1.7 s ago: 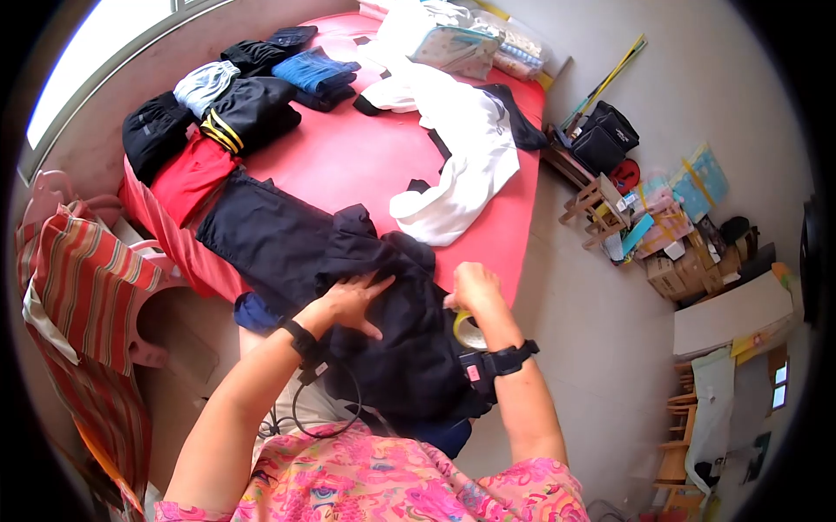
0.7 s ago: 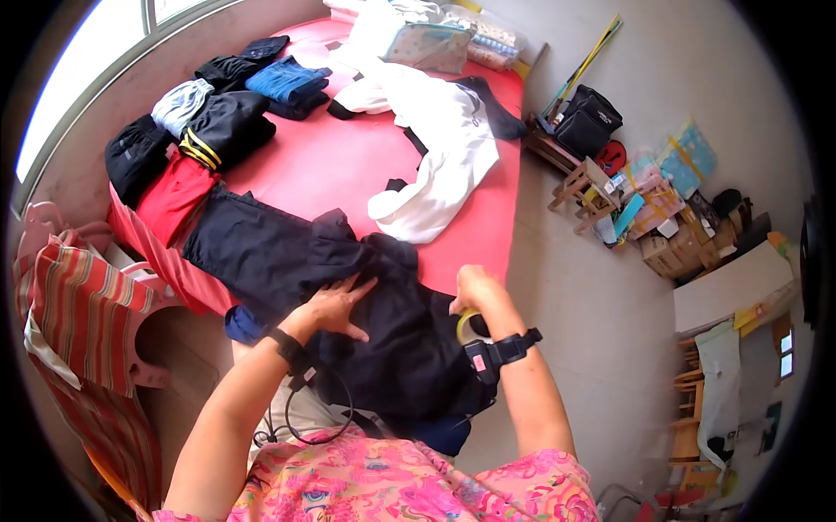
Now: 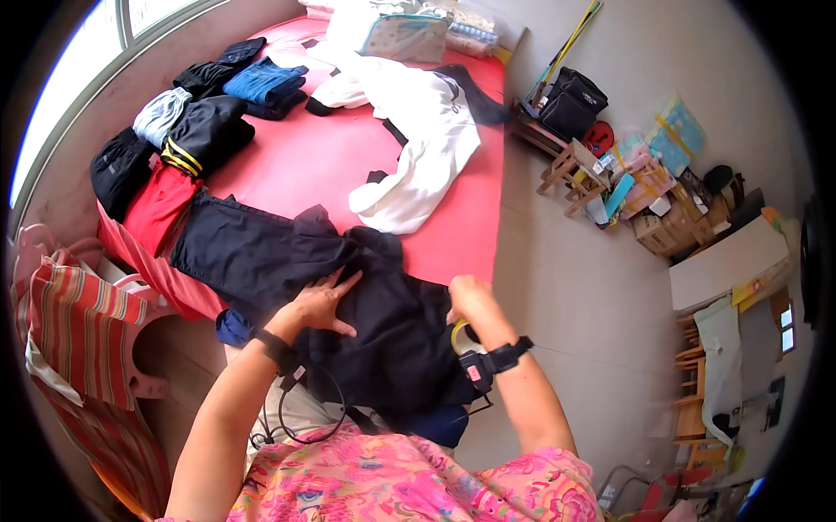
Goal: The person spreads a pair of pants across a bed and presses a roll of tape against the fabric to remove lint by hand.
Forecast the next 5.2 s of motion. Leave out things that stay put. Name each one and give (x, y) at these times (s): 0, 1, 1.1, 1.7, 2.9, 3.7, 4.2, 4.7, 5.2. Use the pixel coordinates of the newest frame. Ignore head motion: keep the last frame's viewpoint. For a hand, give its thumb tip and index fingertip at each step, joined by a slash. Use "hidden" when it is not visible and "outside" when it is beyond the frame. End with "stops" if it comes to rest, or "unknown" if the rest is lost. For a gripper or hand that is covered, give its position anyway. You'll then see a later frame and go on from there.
yellow tape roll: (466, 338) (508, 333) (486, 327) (421, 332) (428, 327) (455, 349) (366, 283) (363, 286) (314, 308)
right hand: (452, 321)/(460, 301) (492, 316)/(504, 303) (476, 308)/(488, 297) (394, 320)/(399, 304) (409, 312)/(415, 290) (436, 334)/(444, 318) (339, 262)/(358, 252) (337, 265)/(351, 257) (285, 292)/(287, 280)

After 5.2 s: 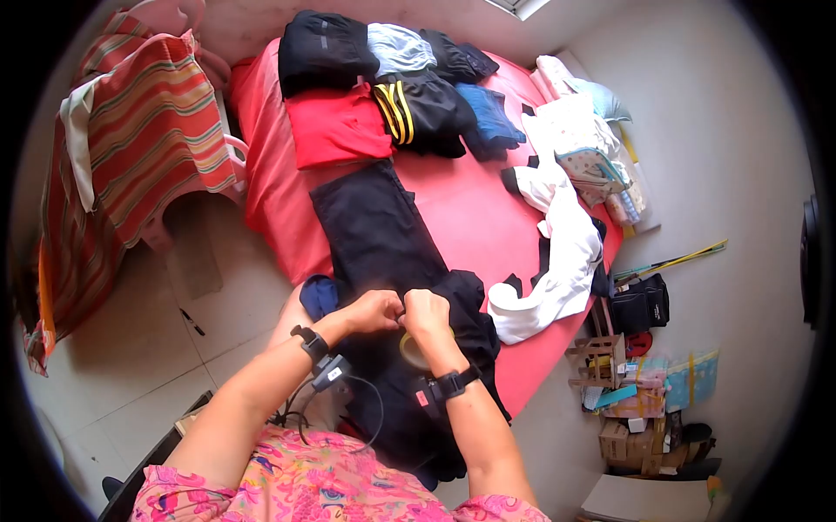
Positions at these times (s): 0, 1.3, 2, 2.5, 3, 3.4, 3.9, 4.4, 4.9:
yellow tape roll: (417, 350) (480, 363) (466, 350) (454, 351) (460, 368) (464, 360) (449, 360) (454, 364) (451, 309)
right hand: (402, 318)/(412, 310) (473, 335)/(489, 337) (459, 325)/(477, 321) (449, 327)/(466, 320) (452, 352)/(468, 333) (460, 335)/(477, 327) (442, 335)/(459, 322) (443, 344)/(459, 330) (446, 280)/(466, 276)

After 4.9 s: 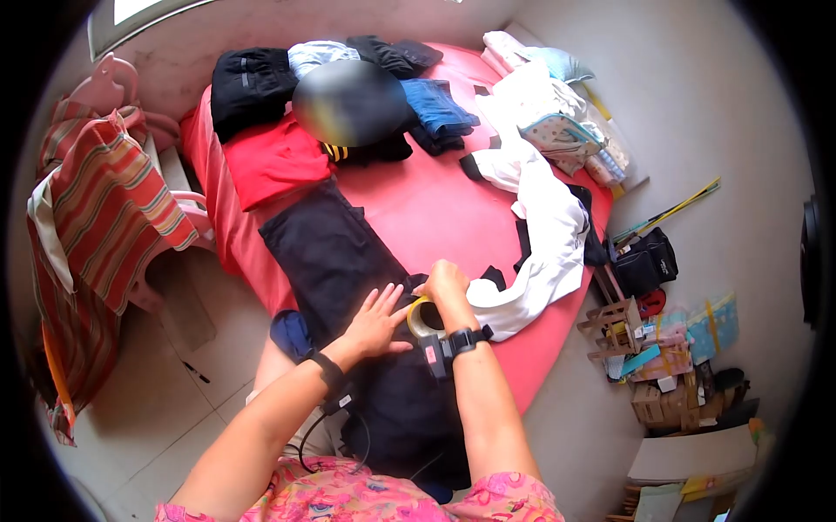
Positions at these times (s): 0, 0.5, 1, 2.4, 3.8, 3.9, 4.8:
yellow tape roll: (426, 318) (431, 322) (457, 399) (469, 454) (436, 471) (440, 472) (447, 468)
left hand: (409, 348)/(412, 304) (409, 346)/(404, 301) (431, 386)/(441, 326) (468, 470)/(489, 436) (446, 400)/(451, 400) (449, 405)/(458, 405) (448, 430)/(459, 411)
right hand: (414, 290)/(435, 280) (419, 301)/(436, 290) (501, 388)/(494, 387) (480, 454)/(491, 441) (455, 456)/(432, 437) (462, 455)/(439, 431) (452, 463)/(464, 429)

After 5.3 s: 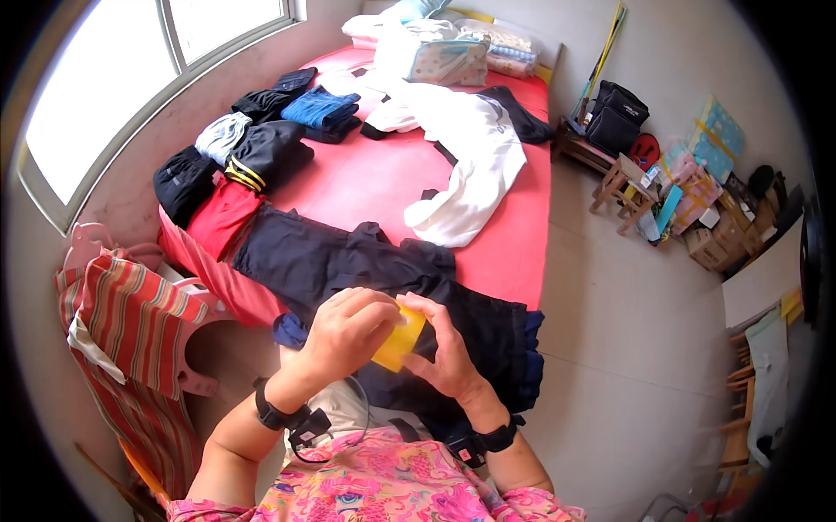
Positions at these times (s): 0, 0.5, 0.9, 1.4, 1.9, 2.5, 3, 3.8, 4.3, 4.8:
yellow tape roll: (397, 337) (412, 354) (415, 348) (420, 368) (441, 353) (492, 346) (545, 407) (542, 382) (519, 366) (528, 347)
left hand: (389, 322)/(392, 315) (402, 316)/(401, 315) (412, 334)/(420, 327) (418, 344)/(439, 329) (441, 333)/(449, 316) (491, 334)/(504, 305) (419, 345)/(425, 292) unknown
right hand: (397, 352)/(412, 309) (413, 355)/(423, 322) (418, 357)/(438, 308) (435, 338)/(442, 328) (459, 335)/(470, 319) (518, 326)/(517, 321) (537, 369)/(540, 371) (528, 358)/(534, 356) (503, 340)/(510, 336) (502, 326)/(508, 323)

